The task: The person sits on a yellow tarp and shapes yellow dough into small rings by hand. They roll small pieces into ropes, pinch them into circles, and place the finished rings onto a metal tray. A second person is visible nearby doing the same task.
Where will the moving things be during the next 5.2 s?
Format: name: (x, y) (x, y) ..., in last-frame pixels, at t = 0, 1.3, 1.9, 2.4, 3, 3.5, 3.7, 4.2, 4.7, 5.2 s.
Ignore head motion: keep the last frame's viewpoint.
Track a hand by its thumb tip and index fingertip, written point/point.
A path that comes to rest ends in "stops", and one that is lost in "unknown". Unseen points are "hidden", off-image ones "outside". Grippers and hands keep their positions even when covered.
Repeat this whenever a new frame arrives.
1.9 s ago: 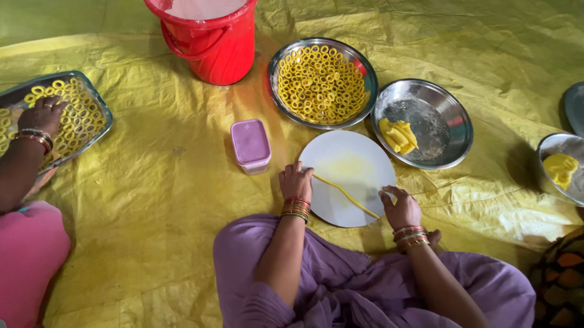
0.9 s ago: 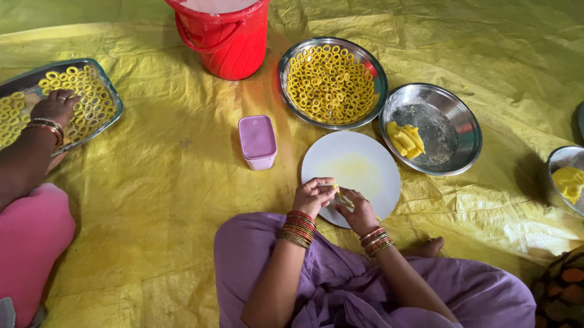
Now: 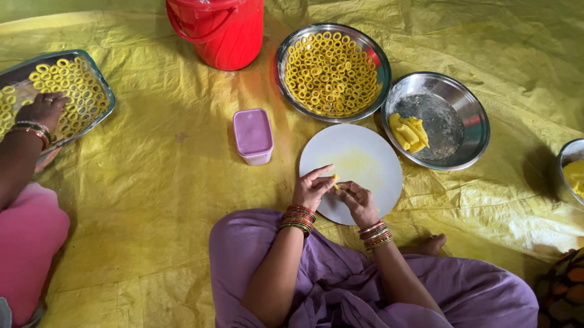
yellow dough ring: hidden (324, 178) (330, 183) (332, 187) (334, 188) (337, 188) (339, 187) (341, 192) (338, 190) (337, 189)
left hand: (335, 180)/(333, 165) (321, 177)/(316, 162) (325, 176)/(324, 168) (328, 180)/(329, 173) (330, 178)/(330, 175) (337, 192)/(336, 176) (338, 192)/(336, 176) (336, 192)/(335, 176) stops
right hand: (339, 194)/(336, 188) (344, 188)/(341, 178) (348, 182)/(348, 173) (338, 191)/(336, 181) (341, 191)/(339, 185) (345, 189)/(342, 183) (345, 190)/(340, 185) (345, 193)/(342, 187) (346, 193)/(342, 181) (345, 191)/(339, 183)

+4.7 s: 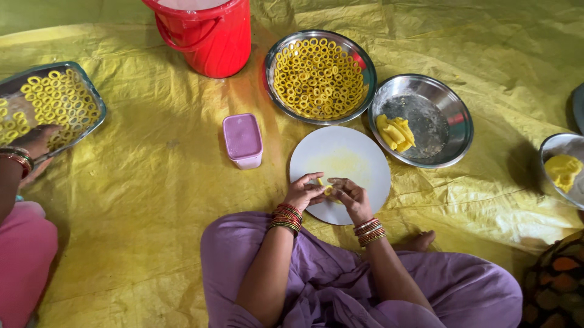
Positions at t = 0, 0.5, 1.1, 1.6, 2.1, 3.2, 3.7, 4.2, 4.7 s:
yellow dough rope: (330, 193) (327, 191) (327, 190) (320, 183) (329, 198) (332, 200) (334, 193) (342, 186) (337, 187)
yellow dough ring: (328, 191) (327, 190) (328, 189) (328, 191) (333, 79) hidden hidden hidden hidden
left hand: (325, 188)/(325, 176) (325, 190)/(324, 176) (325, 185)/(323, 178) (311, 172)/(309, 166) (302, 162)/(299, 154) (312, 181)/(315, 179) (323, 186)/(321, 185) (332, 186)/(333, 186) (332, 181)/(338, 172)
right hand: (336, 194)/(331, 183) (335, 192)/(330, 185) (330, 192)/(329, 187) (332, 192)/(329, 185) (326, 85)/(334, 69) (349, 200)/(350, 190) (335, 208)/(337, 192) (347, 189)/(345, 181) (340, 198)/(339, 190)

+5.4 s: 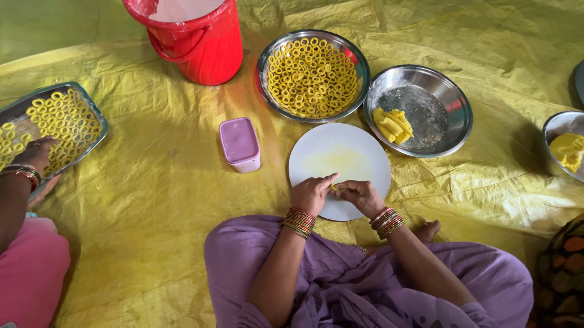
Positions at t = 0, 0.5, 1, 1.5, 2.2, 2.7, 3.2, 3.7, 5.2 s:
yellow dough ring: hidden (317, 179) (320, 182) (330, 189) (330, 196) (299, 74) hidden hidden hidden
left hand: (330, 188)/(338, 171) (322, 185)/(318, 164) (326, 186)/(319, 167) (324, 180)/(325, 168) (318, 176)/(319, 175) (307, 171)/(306, 167) (320, 181)/(315, 173) (313, 190)/(316, 168) (336, 187)/(336, 172)
right hand: (341, 193)/(335, 189) (342, 187)/(339, 179) (341, 189)/(340, 174) (338, 186)/(330, 185) (335, 198)/(332, 192) (329, 97)/(330, 80) (342, 196)/(348, 184) (341, 194)/(346, 192) (341, 195)/(336, 197)

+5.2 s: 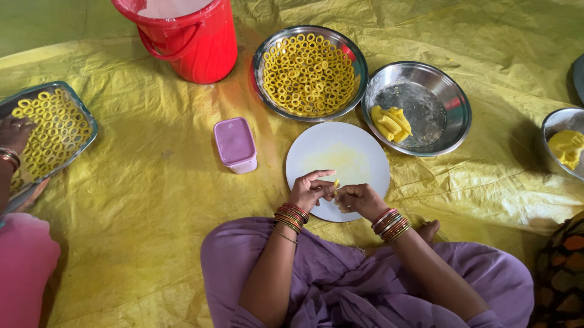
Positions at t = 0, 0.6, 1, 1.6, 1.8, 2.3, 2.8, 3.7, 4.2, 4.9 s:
yellow dough rope: (337, 186) (338, 190) (351, 188) hidden hidden hidden (350, 187) stops
yellow dough ring: hidden hidden (325, 177) (336, 187) (337, 188) (341, 191) (319, 47) hidden hidden hidden
left hand: (335, 188)/(335, 172) (335, 193)/(340, 171) (327, 181)/(319, 163) (331, 185)/(332, 171) (331, 187)/(332, 174) (336, 190)/(330, 173) (321, 170)/(311, 159) (328, 191)/(326, 183) (328, 186)/(329, 184) (328, 176)/(325, 168)
right hand: (340, 196)/(335, 198) (346, 195)/(340, 196) (350, 191)/(351, 176) (345, 186)/(335, 179) (343, 187)/(336, 181) (348, 190)/(342, 187) (329, 79)/(333, 58) (359, 196)/(362, 181) (367, 156)/(372, 146) (416, 125)/(418, 120)

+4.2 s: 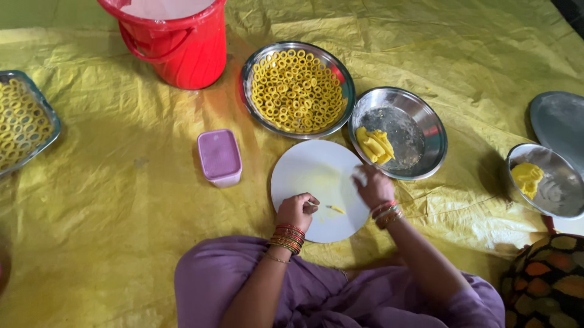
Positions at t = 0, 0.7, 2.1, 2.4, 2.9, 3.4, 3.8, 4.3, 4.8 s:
thick yellow dough strip: hidden (389, 153) (326, 199) (323, 203) (333, 164) (329, 149) (327, 153) stops
left hand: (315, 207)/(316, 204) (315, 197)/(313, 189) (305, 192)/(296, 179) (308, 193)/(303, 184) (304, 186)/(300, 175) (280, 172)/(275, 160) (278, 167)/(274, 157) (294, 193)/(283, 169) (286, 197)/(280, 181)
right hand: (352, 178)/(358, 168) (398, 150)/(400, 145) (331, 202)/(345, 182) (340, 209)/(341, 200) (346, 161)/(346, 154) (335, 156)/(332, 143) (338, 153)/(347, 138) (318, 226)/(330, 203) (299, 194)/(304, 170)

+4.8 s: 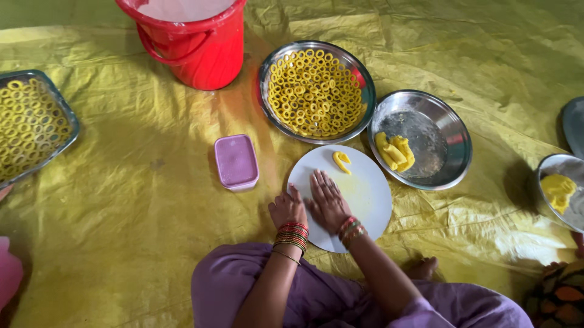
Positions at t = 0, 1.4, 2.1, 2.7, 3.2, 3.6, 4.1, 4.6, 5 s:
left hand: (295, 200)/(289, 183) (293, 197)/(282, 180) (293, 197)/(289, 192) (294, 200)/(290, 196) (293, 196)/(286, 188) (293, 199)/(285, 191) (293, 198)/(291, 198) stops
right hand: (309, 198)/(314, 174) (308, 217)/(315, 194) (317, 201)/(341, 181) (342, 194)/(399, 174) (325, 190)/(383, 171) (325, 171)/(382, 151) (317, 201)/(376, 176) (311, 207)/(366, 181) (302, 184)/(355, 152)

